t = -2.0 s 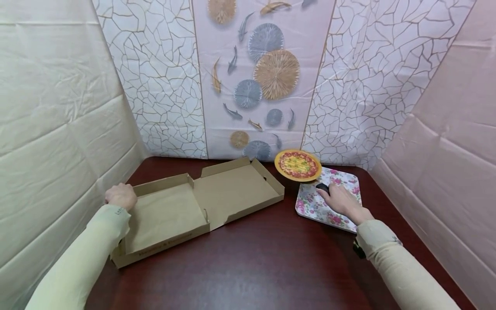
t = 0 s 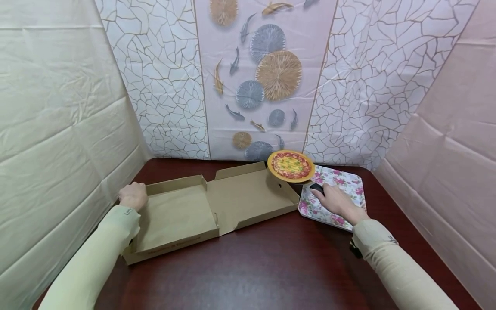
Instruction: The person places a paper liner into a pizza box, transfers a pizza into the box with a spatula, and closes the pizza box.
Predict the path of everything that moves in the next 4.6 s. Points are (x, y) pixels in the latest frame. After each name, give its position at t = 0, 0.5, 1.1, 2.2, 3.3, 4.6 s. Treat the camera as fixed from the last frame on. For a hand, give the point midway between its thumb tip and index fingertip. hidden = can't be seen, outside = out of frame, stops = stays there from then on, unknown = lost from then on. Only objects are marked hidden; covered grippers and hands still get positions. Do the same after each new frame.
pizza: (291, 165) (288, 165) (282, 166) (274, 168) (263, 170) (249, 171)
metal spatula with black handle: (312, 185) (309, 185) (304, 185) (296, 187) (286, 187) (274, 188)
right hand: (321, 193) (318, 193) (313, 193) (305, 195) (295, 194) (282, 195)

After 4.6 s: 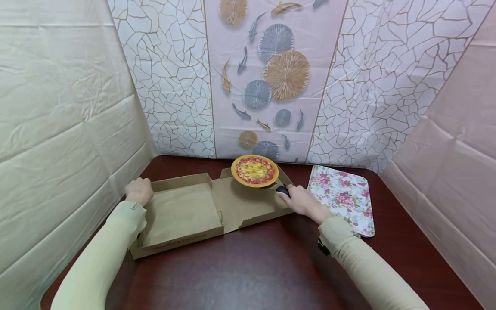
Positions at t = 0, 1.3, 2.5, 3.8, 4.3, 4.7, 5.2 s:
pizza: (255, 171) (243, 172) (229, 174) (209, 179) (197, 185) (191, 187) (182, 192)
metal spatula with black handle: (279, 188) (267, 189) (254, 191) (236, 194) (225, 198) (219, 200) (211, 203)
right hand: (288, 195) (276, 196) (264, 197) (246, 200) (235, 204) (229, 206) (222, 210)

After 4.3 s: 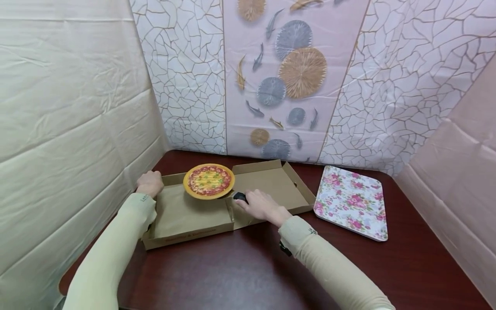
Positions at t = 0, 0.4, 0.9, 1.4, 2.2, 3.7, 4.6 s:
pizza: (209, 181) (203, 183) (195, 187) (189, 190) (182, 195) stops
metal spatula with black handle: (236, 195) (231, 197) (223, 200) (216, 203) (210, 205) (209, 200) (213, 199)
right hand: (246, 202) (241, 203) (233, 207) (227, 209) (222, 211) (220, 204) (224, 203)

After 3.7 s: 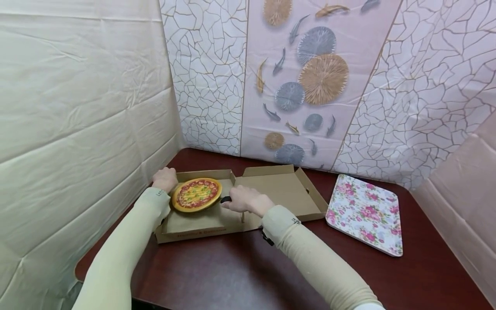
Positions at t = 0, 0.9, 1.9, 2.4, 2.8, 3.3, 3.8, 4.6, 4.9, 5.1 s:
metal spatula with black handle: (223, 200) (228, 199) (234, 200) (237, 199) (240, 200) (241, 201) (240, 202) (238, 201) (239, 201) (243, 200)
right hand: (234, 205) (238, 204) (246, 204) (250, 204) (253, 204) stops

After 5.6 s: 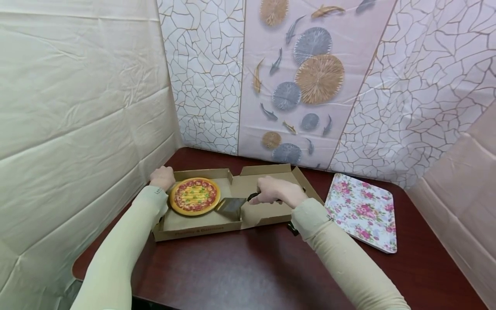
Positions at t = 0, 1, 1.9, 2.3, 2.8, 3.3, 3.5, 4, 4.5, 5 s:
metal spatula with black handle: (248, 198) (269, 189) (288, 183) (298, 183) (310, 185) (321, 186) (325, 187) (334, 191) (344, 195) (352, 199)
right hand: (262, 202) (282, 197) (299, 191) (308, 192) (319, 194) (330, 195) (332, 195) (344, 199) (353, 202) (359, 207)

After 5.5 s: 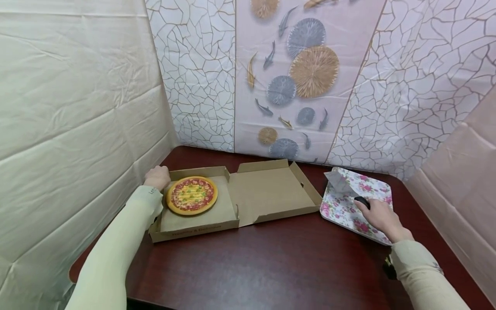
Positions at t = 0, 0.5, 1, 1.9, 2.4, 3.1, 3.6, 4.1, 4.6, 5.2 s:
metal spatula with black handle: (357, 198) (360, 201) (363, 204) (364, 209) (362, 209) (364, 211) (383, 210) stops
left hand: (172, 177) (172, 177) (172, 177) (172, 177) (172, 176) (172, 178) (209, 162) (246, 166) (249, 174) (249, 169)
right hand: (363, 207) (366, 210) (369, 212) (370, 214) (370, 214) (369, 217) (351, 202) (324, 202) (319, 210) (319, 202)

